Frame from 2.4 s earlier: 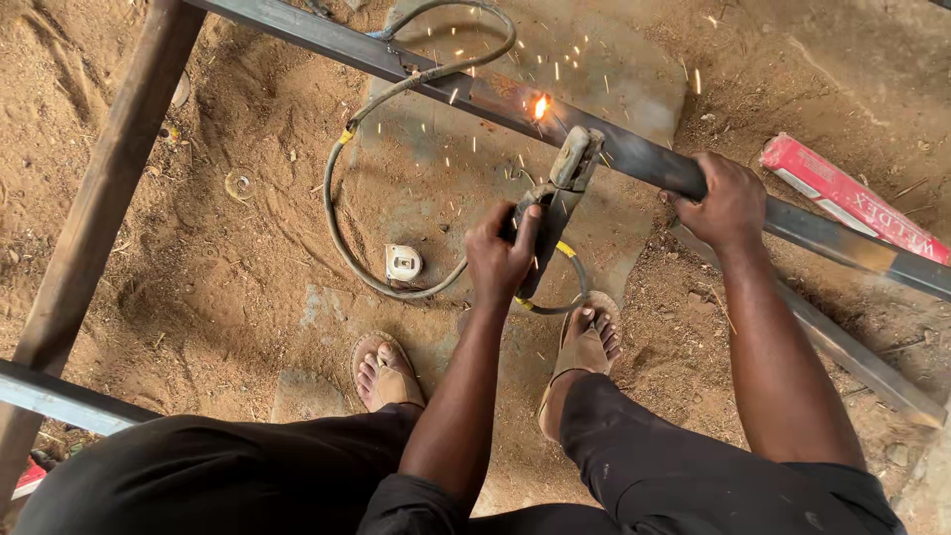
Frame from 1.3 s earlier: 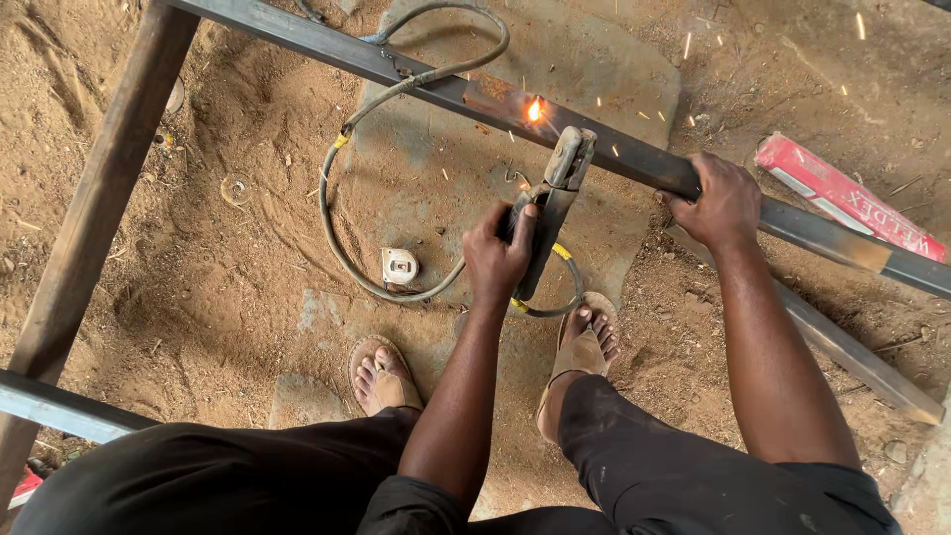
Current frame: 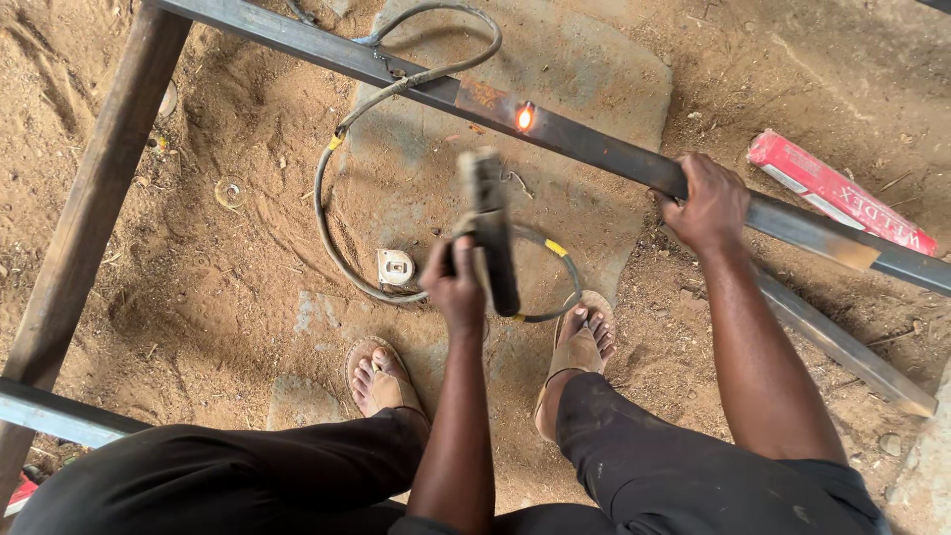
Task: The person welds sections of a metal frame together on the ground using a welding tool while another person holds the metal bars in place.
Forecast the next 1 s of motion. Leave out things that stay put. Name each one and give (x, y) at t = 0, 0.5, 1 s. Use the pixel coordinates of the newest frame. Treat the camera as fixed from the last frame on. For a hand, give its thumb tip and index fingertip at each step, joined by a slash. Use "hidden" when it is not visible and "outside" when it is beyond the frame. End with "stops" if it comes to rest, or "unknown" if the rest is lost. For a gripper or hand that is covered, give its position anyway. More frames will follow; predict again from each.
welding electrode holder with cable: (492, 233) (445, 272) (480, 271)
short square steel tube: (666, 177) (655, 204) (645, 251)
left hand: (463, 237)/(469, 242) (419, 275)/(427, 283) (469, 262)/(457, 279)
right hand: (666, 197)/(682, 172) (653, 222)/(674, 200) (638, 289)/(673, 272)

